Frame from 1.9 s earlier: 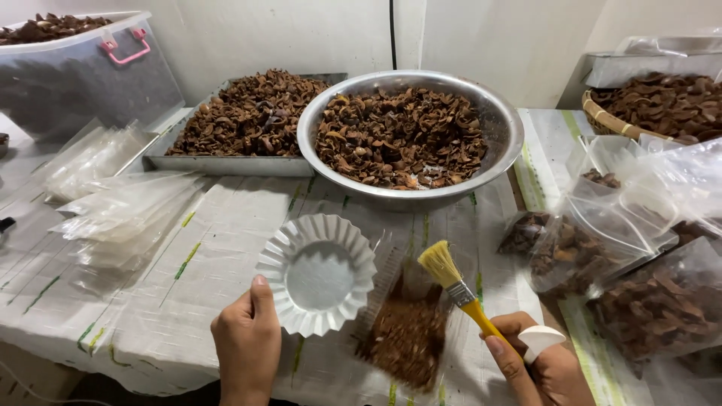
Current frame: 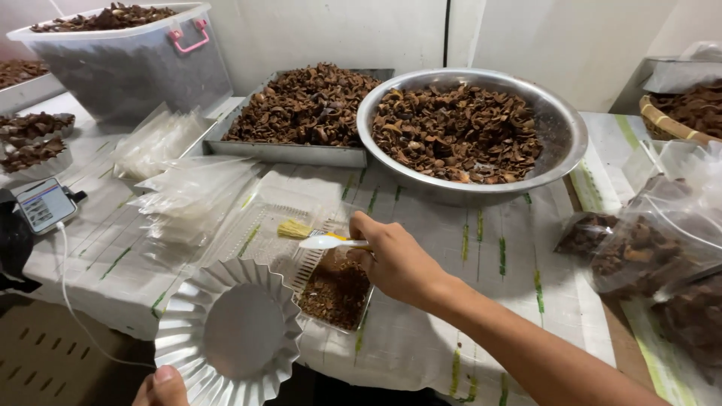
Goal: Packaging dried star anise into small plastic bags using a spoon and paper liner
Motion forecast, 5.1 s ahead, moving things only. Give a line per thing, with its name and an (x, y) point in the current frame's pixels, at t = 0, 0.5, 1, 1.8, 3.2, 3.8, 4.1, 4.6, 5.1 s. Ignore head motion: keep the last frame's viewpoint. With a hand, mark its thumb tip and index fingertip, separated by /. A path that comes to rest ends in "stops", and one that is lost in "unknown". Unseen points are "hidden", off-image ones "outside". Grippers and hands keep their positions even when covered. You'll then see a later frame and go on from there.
fluted metal tin: (233, 333) (369, 337) (402, 286) (441, 275) (436, 261) stops
white plastic spoon: (344, 242) (422, 218) (525, 165) (518, 159) (461, 149) (461, 205) (468, 146) (486, 169) (454, 165)
clear clamshell container with crumbs: (305, 265) (281, 248) stops
left hand: (176, 379)/(161, 368) (295, 352)/(314, 379) (357, 289)/(357, 315) (394, 261)/(404, 294) (389, 252)/(412, 277) stops
right hand: (359, 254)/(361, 245) (421, 227)/(421, 218) (532, 184)/(523, 207) (501, 158)/(514, 171) (458, 144)/(470, 153) (461, 203)/(489, 209) (484, 157)/(484, 172) (474, 178)/(478, 178) (438, 173)/(428, 177)

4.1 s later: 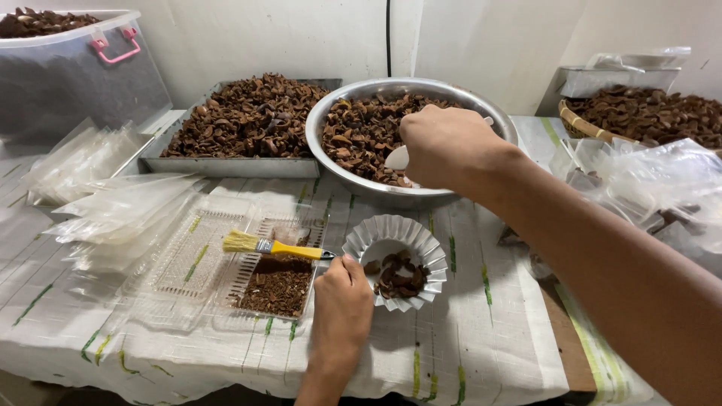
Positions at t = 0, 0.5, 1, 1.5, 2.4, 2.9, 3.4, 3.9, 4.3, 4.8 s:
white plastic spoon: (415, 151) (436, 171) (406, 169) (375, 167) (405, 198) (420, 139) (408, 180) (388, 168) (371, 157) (396, 146)
right hand: (431, 161)/(432, 174) (426, 180)/(429, 180) (392, 178)/(383, 182) (382, 166)/(383, 175) (422, 189)/(430, 207) (427, 146)/(433, 156) (397, 169)/(397, 176) (370, 164)/(375, 170) (367, 150)/(361, 157) (391, 143)/(390, 163)

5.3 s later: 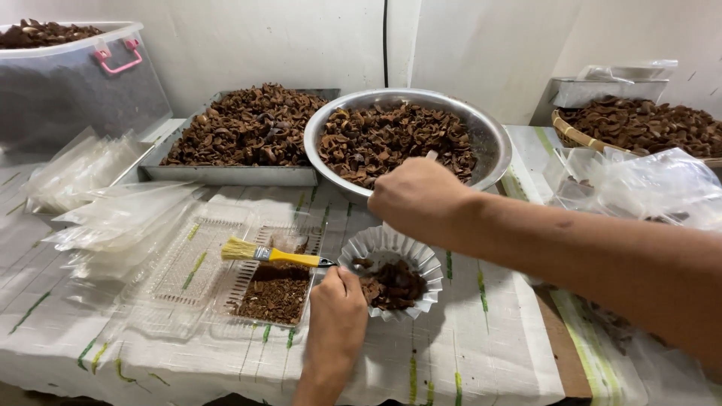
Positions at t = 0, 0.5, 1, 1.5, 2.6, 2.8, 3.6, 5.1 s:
white plastic spoon: (408, 194) (448, 161) (406, 163) (367, 164) (366, 148) (379, 142) (414, 142) (372, 169)
right hand: (401, 200)/(413, 219) (440, 161)/(439, 174) (387, 171)/(384, 173) (387, 173)/(379, 175) (375, 155)/(370, 168) (384, 146)/(390, 161) (410, 151)/(428, 168) (364, 161)/(382, 174)

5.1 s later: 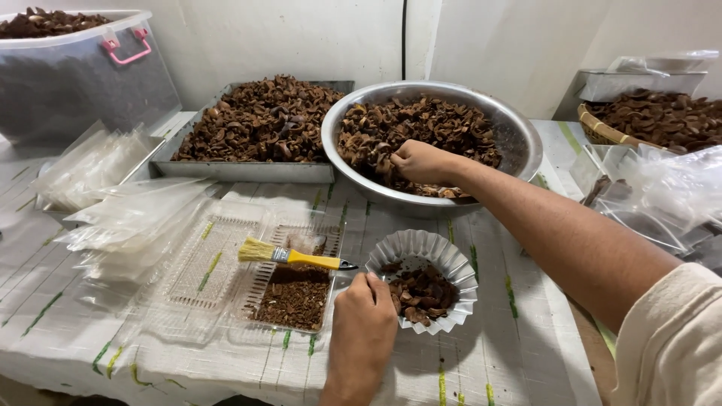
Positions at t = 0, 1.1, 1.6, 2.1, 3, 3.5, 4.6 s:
white plastic spoon: (396, 166) (434, 168) (410, 174) (393, 178) (406, 141) (442, 190) (394, 174)
right hand: (387, 156)/(406, 171) (437, 182)/(451, 191) (430, 195)/(435, 192) (396, 185)/(395, 190) (400, 136)/(428, 156) (435, 202)/(444, 209) (386, 172)/(405, 184)

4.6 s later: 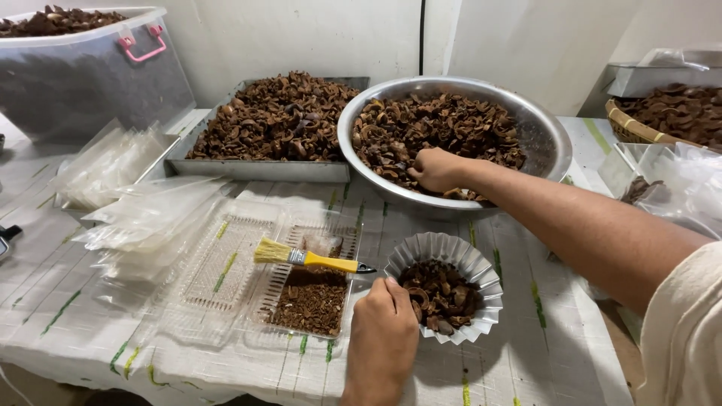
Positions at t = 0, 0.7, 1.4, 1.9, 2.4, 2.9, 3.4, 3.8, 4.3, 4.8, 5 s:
white plastic spoon: (414, 173) (406, 167) (444, 156) (473, 208) (501, 169) (415, 176) (411, 162) (431, 166) (484, 228) (524, 264) (518, 287)
right hand: (406, 170)/(425, 182) (407, 168)/(417, 180) (438, 148)/(475, 163) (470, 216)/(490, 231) (484, 171)/(491, 185) (410, 180)/(419, 188) (416, 159)/(434, 166) (426, 160)/(458, 176) (483, 239)/(493, 254) (513, 267)/(507, 282) (504, 277)/(504, 297)

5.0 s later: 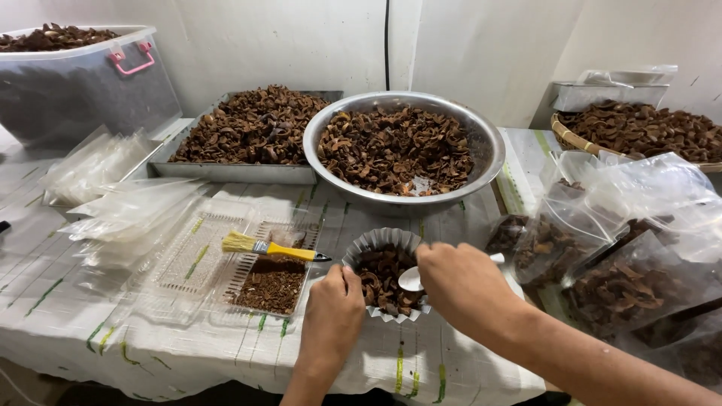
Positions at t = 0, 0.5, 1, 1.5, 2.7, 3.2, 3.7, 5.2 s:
fluted metal tin: (387, 275) (392, 275) (391, 275) (395, 274) (423, 284) (416, 285) (414, 290) (418, 295)
white plastic spoon: (446, 270) (449, 164) (380, 187) (404, 172) hidden hidden hidden outside
empty clear zip bag: hidden hidden hidden hidden outside outside outside (665, 169)
left hand: (351, 272)/(363, 289) (351, 274)/(363, 287) (350, 275)/(362, 287) (354, 272)/(358, 284) (381, 276)/(380, 269) (377, 280)/(372, 270) (371, 283)/(366, 272) (369, 287)/(362, 275)
right hand: (434, 261)/(435, 279) (440, 156)/(439, 174) (380, 186)/(388, 188) (405, 158)/(424, 173) unknown

